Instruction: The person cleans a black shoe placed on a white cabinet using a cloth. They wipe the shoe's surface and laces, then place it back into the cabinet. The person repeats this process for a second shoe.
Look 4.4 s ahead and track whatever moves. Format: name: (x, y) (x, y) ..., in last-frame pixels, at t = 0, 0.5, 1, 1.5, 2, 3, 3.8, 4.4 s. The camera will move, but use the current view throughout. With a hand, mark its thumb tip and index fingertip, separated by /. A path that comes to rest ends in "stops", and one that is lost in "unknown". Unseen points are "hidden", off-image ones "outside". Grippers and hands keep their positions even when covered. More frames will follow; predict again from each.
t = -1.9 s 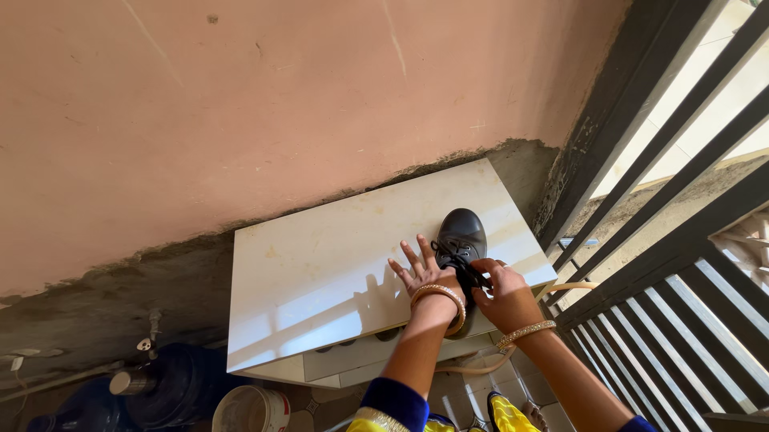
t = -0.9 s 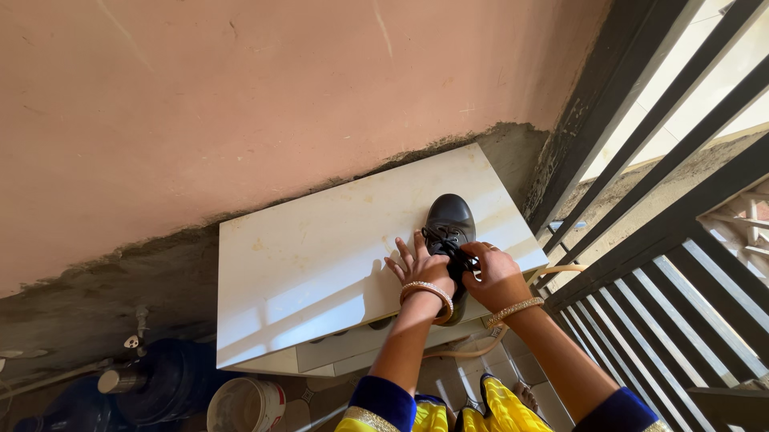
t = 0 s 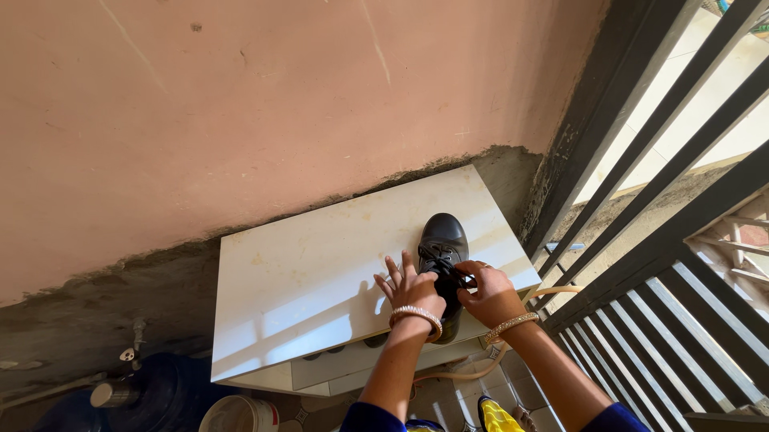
black lace-up shoe: (442, 271) (445, 272) (445, 271) (442, 274) (444, 281) (491, 373) (482, 325) (465, 313)
left hand: (430, 302)/(439, 287) (437, 308)/(450, 290) (429, 284)/(413, 245) (434, 290)/(426, 249) (478, 344)/(454, 316) outside (494, 358)/(484, 354) (467, 312)/(457, 315)
right hand: (461, 293)/(457, 266) (461, 293)/(457, 267) (465, 291)/(457, 267) (471, 290)/(463, 265) (479, 318)/(479, 296) outside/(525, 408) (517, 404)/(507, 382) (496, 366)/(491, 343)

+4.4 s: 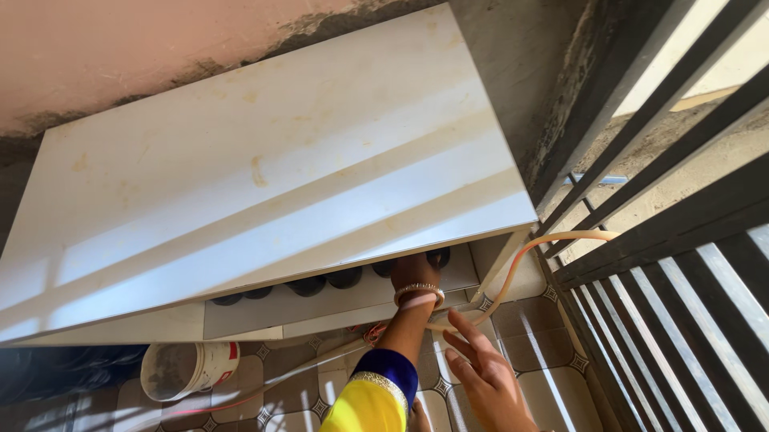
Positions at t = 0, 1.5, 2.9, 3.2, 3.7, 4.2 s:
black lace-up shoe: (437, 257) (414, 265) stops
black lace-up shoe: (383, 268) hidden (114, 189) (120, 173) (153, 162) (121, 167)
left hand: (436, 257)/(423, 259) outside (228, 256)/(246, 220) (258, 276)/(279, 229) (267, 279)/(273, 213) (255, 259)/(291, 202)
right hand: (450, 353)/(453, 312) outside (290, 237)/(280, 208) (277, 228)/(293, 217) (299, 249)/(298, 195) (277, 263)/(306, 226)

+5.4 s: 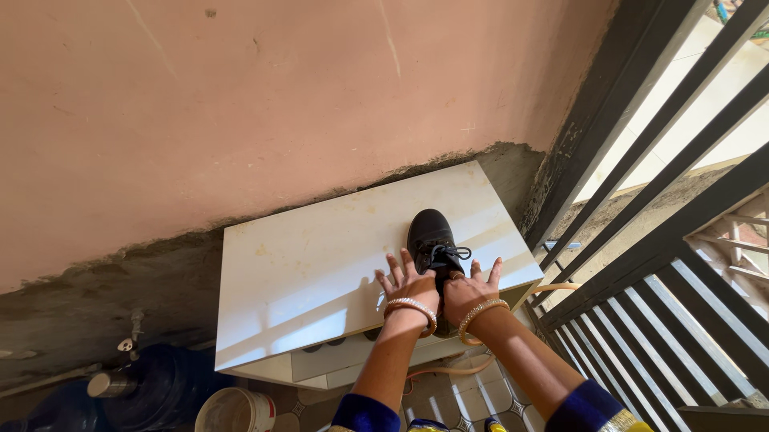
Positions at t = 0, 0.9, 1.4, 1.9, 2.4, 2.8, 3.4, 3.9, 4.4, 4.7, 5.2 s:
black lace-up shoe: (436, 262) (439, 263) (448, 301) (484, 347) (490, 423) (452, 368) (437, 314) (440, 320) (444, 319) (442, 316) (437, 300)
left hand: (429, 289)/(433, 280) (465, 322)/(447, 308) (399, 334)/(411, 320) (421, 393)/(437, 376) outside (468, 405)/(452, 399) (448, 336)/(444, 336) (448, 340)/(435, 338) (450, 327)/(446, 323) (452, 321)/(443, 309) (462, 360)/(448, 359)
right hand: (453, 303)/(456, 298) (480, 312)/(468, 287) (510, 318)/(495, 289) (555, 379)/(537, 348) outside/(546, 413) (499, 410)/(485, 382) (482, 383)/(472, 356) (480, 366)/(473, 341) (476, 362)/(469, 338) (476, 365)/(469, 340) (481, 372)/(474, 353)

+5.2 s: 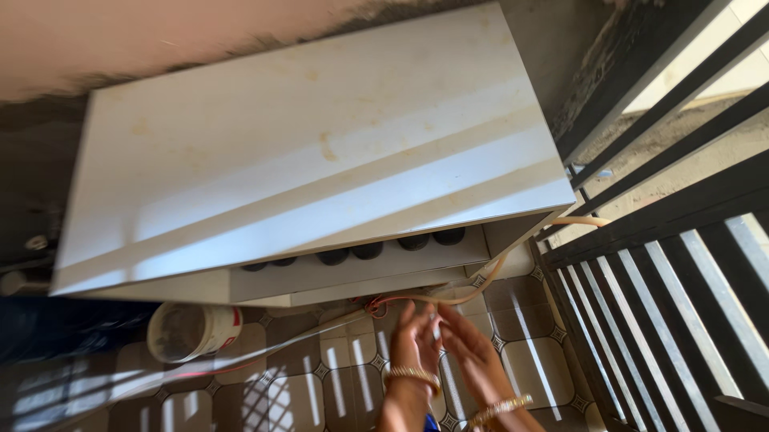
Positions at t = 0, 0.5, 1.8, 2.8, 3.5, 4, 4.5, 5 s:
left hand: (423, 312)/(409, 306) (402, 410)/(367, 371) outside outside outside outside outside outside
right hand: (446, 332)/(442, 305) outside/(509, 383) outside outside outside outside outside outside

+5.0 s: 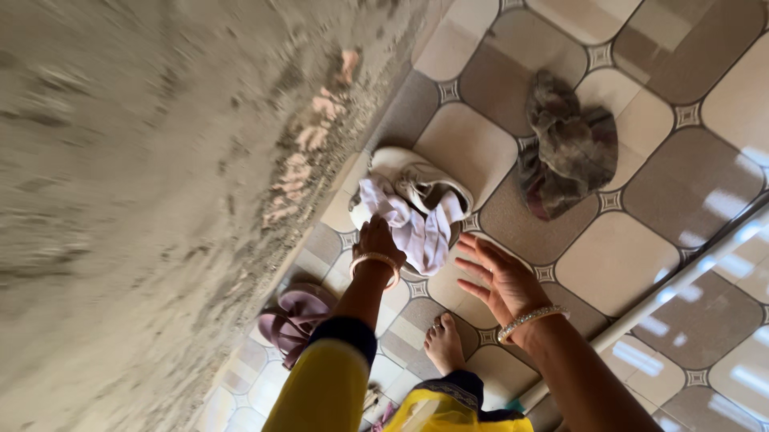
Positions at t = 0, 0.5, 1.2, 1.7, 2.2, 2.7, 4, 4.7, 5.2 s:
pale lilac sock-like cloth: (394, 218) (452, 264) outside hidden hidden hidden outside hidden outside
left hand: (394, 254)/(384, 223) (454, 341)/(440, 293) outside unknown
right hand: (480, 239)/(463, 237) (505, 284)/(490, 280) outside unknown

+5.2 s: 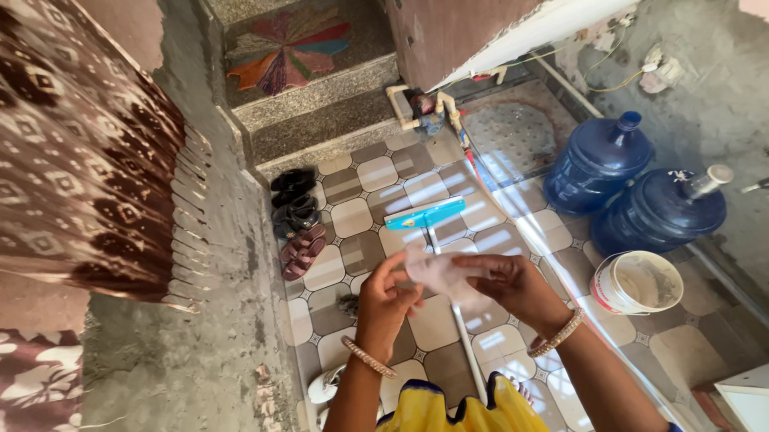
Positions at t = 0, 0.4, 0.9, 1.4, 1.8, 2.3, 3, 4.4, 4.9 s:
pale lilac sock-like cloth: (447, 277) (430, 297) (420, 311) (437, 314) (461, 313) (458, 321) (456, 322) (482, 317) (472, 317)
left hand: (418, 291)/(406, 264) (405, 285)/(431, 291) (390, 310)/(403, 299) (404, 316)/(396, 295) (457, 325)/(432, 282) (412, 312)/(406, 310) (459, 314)/(456, 315) (444, 332)/(457, 314) (435, 327)/(423, 270)
right hand: (471, 284)/(454, 263) (428, 356)/(411, 312) (503, 297)/(477, 301) (482, 312)/(467, 286) (470, 320)/(458, 278) (495, 313)/(496, 297) (470, 315)/(467, 298) (527, 268)/(512, 253) (526, 275)/(510, 259)

